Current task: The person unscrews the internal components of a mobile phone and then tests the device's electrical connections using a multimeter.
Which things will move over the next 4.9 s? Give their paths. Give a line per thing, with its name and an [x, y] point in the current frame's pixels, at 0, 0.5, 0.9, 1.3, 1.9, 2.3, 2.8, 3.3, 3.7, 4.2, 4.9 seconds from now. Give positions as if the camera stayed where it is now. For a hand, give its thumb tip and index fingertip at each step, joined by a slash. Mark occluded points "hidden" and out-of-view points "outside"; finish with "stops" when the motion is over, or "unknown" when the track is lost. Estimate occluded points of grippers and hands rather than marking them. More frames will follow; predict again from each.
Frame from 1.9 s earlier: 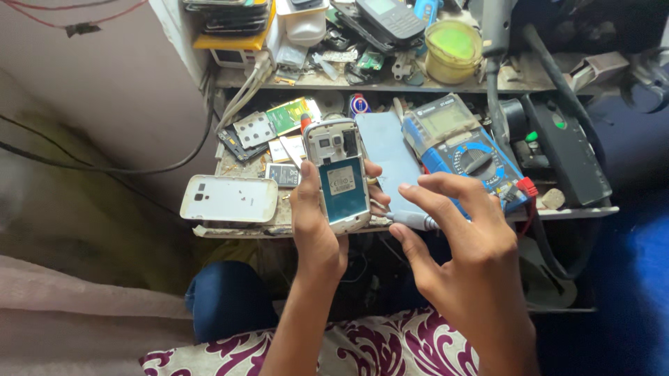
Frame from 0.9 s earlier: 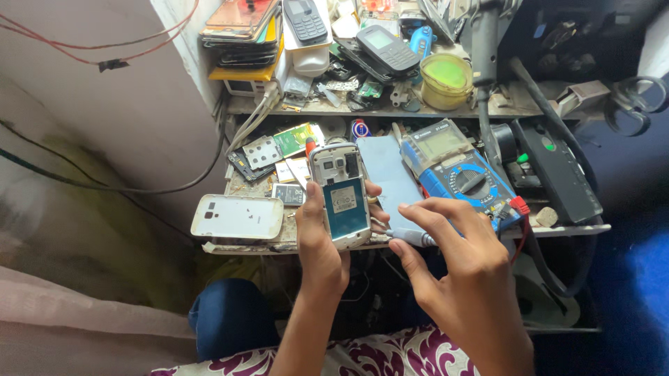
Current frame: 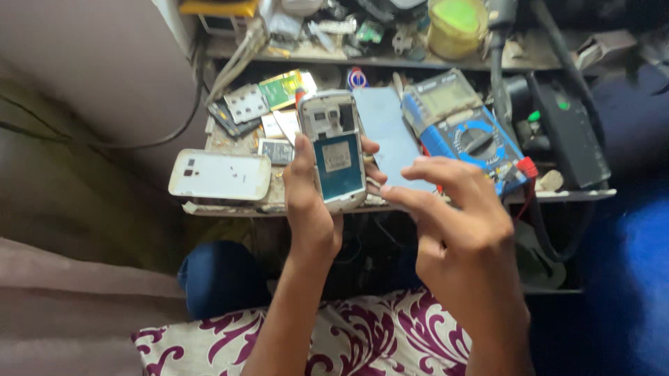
white smartphone with open back: [334, 151] [330, 151] [321, 153] [320, 152] [211, 139] [226, 142] [247, 127] [244, 106] [224, 105] [301, 173] [321, 176]
silver precision screwdriver: [422, 203] [419, 207] [428, 208] [424, 206] [415, 187] [376, 198] [296, 222] [233, 199] [288, 191] [425, 183] [406, 221]
left hand: [294, 138]/[356, 135] [289, 140]/[350, 133] [279, 140]/[340, 129] [278, 140]/[339, 129] [167, 136]/[210, 107] [260, 150]/[226, 95] [280, 126]/[236, 94] [275, 119]/[205, 84] [255, 104]/[207, 82] [215, 165]/[286, 99] [276, 150]/[316, 126]
right hand: [408, 210]/[393, 185] [392, 215]/[398, 181] [409, 209]/[415, 188] [400, 208]/[406, 187] [396, 185]/[411, 172] [362, 198]/[367, 185] [291, 232]/[294, 218] [234, 214]/[229, 203] [294, 193]/[293, 182] [430, 190]/[429, 172] [401, 208]/[410, 207]

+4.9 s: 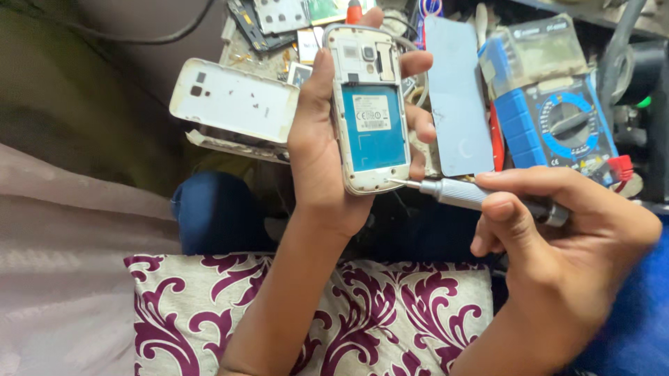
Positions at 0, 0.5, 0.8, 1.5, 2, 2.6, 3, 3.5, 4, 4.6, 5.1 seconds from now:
white smartphone with open back: [368, 110] [378, 110] [378, 116] [385, 124] [392, 129] [396, 132] [398, 127] [401, 121] [418, 130] [424, 132] [428, 133]
silver precision screwdriver: [483, 198] [485, 209] [484, 209] [461, 215] [474, 210] [475, 219] [453, 207] [474, 225] [494, 233] [518, 236] [506, 231]
left hand: [309, 57]/[374, 26] [320, 59]/[396, 76] [320, 69]/[395, 86] [346, 83]/[391, 102] [356, 99]/[400, 104] [360, 99]/[394, 123] [360, 90]/[398, 111] [364, 71]/[413, 104] [378, 73]/[433, 105] [385, 77]/[443, 103] [391, 80]/[447, 111]
right hand: [484, 181]/[492, 179] [493, 187]/[495, 187] [492, 183]/[494, 186] [458, 188]/[470, 194] [455, 209]/[464, 181] [448, 212]/[465, 199] [464, 210]/[452, 199] [443, 219]/[471, 203] [461, 228]/[487, 190] [480, 230]/[508, 205] [465, 225]/[493, 199]

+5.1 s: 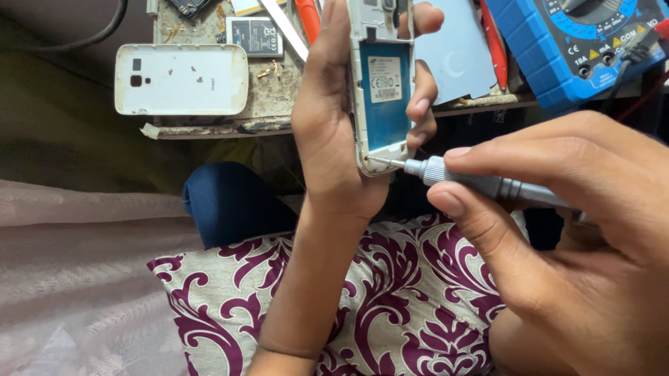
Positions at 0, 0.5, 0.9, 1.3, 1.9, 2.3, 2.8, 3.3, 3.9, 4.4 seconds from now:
silver precision screwdriver: [483, 183] [485, 180] [484, 182] [482, 187] [471, 183] [471, 182] [471, 184] [472, 182] [471, 182] [499, 194]
left hand: [319, 23]/[399, 44] [323, 26]/[402, 42] [328, 23]/[403, 42] [329, 21]/[404, 43] [329, 24]/[402, 42] [329, 22]/[402, 44] [328, 20]/[403, 41] [326, 22]/[405, 46] [332, 28]/[404, 44] [339, 48]/[395, 48]
right hand: [434, 184]/[459, 146] [441, 182]/[458, 147] [441, 184]/[459, 148] [448, 196]/[455, 162] [452, 194]/[450, 157] [455, 188]/[456, 155] [465, 195]/[461, 159] [461, 190]/[457, 157] [464, 190]/[453, 161] [451, 172]/[464, 162]

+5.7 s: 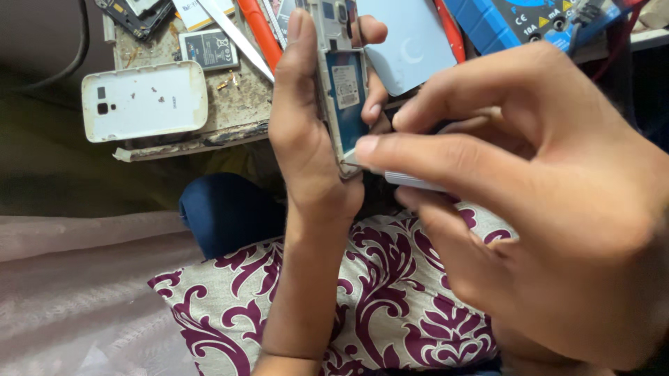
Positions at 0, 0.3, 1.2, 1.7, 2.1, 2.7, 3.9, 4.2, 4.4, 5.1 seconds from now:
white smartphone with open back: [343, 84] [342, 67] [427, 71] [440, 68] [451, 61] [451, 81] [434, 94] [426, 98] [420, 95] [86, 198]
silver precision screwdriver: [423, 183] [460, 171] [624, 96] [643, 95] [663, 99] [631, 96] outside outside outside hidden
left hand: [293, 43]/[353, 50] [267, 24]/[355, 2] outside [390, 12]/outside [442, 26]/outside [450, 28]/outside [346, 36]/outside [338, 37]/outside [322, 28]/outside [21, 197]/[38, 143]
right hand: [409, 187]/[381, 144] [424, 178]/[443, 121] [537, 62]/outside [555, 52]/outside [602, 46]/outside [540, 85]/outside outside [665, 60]/outside outside [343, 49]/[333, 64]

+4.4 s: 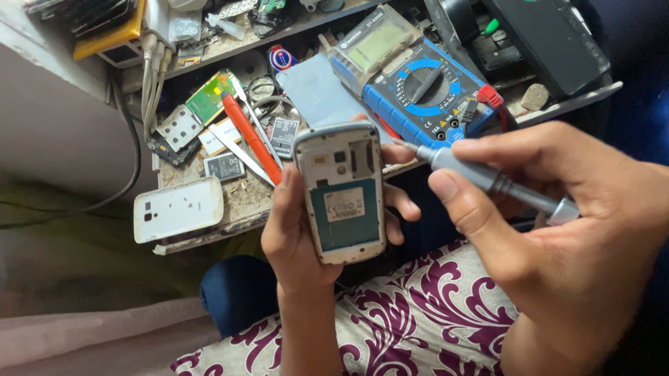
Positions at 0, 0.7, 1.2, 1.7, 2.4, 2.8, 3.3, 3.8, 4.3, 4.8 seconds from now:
white smartphone with open back: [342, 192] [143, 270] [296, 310] [297, 297] [282, 297] [323, 276] [279, 186] [287, 165] [280, 170] [282, 162]
silver precision screwdriver: [489, 181] hidden hidden hidden [220, 177] stops
red multimeter probe lead: [504, 120] [504, 120] [504, 120] [504, 120] [504, 120] [504, 120] [504, 120] [501, 156] [508, 165] [531, 204]
black multimeter probe lead: hidden [438, 196] [438, 196] [438, 196] [438, 196] [438, 196] [476, 179] [480, 193] [494, 193] [513, 241]
left hand: [277, 164]/[361, 132] [85, 283]/[100, 243] [263, 307]/[283, 287] [266, 293]/[281, 276] [221, 305]/[260, 273] [301, 283]/[306, 255] [291, 214]/[226, 156] [316, 193]/[231, 155] [289, 208]/[218, 180] [250, 171]/[219, 172]
right hand: [450, 163]/[474, 141] [301, 164]/[299, 172] [244, 148]/[264, 149] [232, 132]/[216, 113] [215, 150]/[194, 138] [500, 194]/[512, 182] [480, 185]/[474, 181] [481, 200]/[481, 190] [509, 206]/[506, 208] [527, 211]/[526, 211]

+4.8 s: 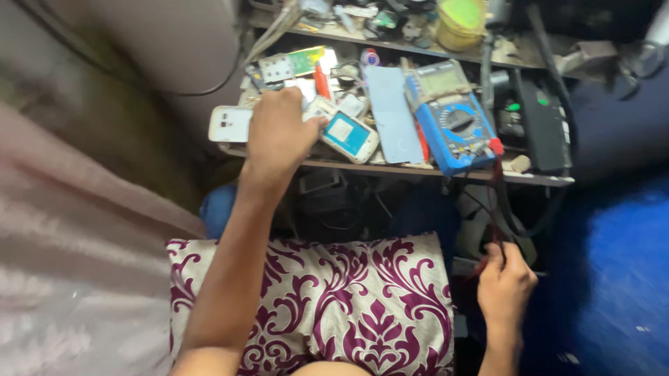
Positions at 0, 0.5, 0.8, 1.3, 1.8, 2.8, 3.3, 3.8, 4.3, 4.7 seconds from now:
red multimeter probe lead: [493, 245] [496, 258] [513, 259] [537, 285] [609, 320] [484, 284] [433, 273] [420, 259] [464, 193] [446, 184]
black multimeter probe lead: [491, 232] [505, 235] [535, 230] [567, 259] [602, 313] [439, 273] [415, 264] [355, 267] [298, 219] [296, 190]
left hand: [325, 120]/[300, 110] [341, 93]/[323, 70] [454, 281]/[444, 242] [487, 308]/[488, 286] [530, 367]/[541, 359] [431, 292]/[438, 265] [391, 285]/[405, 258] [316, 279]/[345, 248] [330, 211]/[299, 172] [329, 193]/[296, 144]
right hand: [491, 244]/[489, 247] [505, 243]/[495, 247] [538, 240]/[518, 244] [554, 278]/[527, 275] [452, 318]/[454, 299] [486, 267]/[471, 251] [411, 276]/[397, 265] [404, 245]/[412, 234] [453, 187]/[470, 171] [428, 172]/[448, 164]

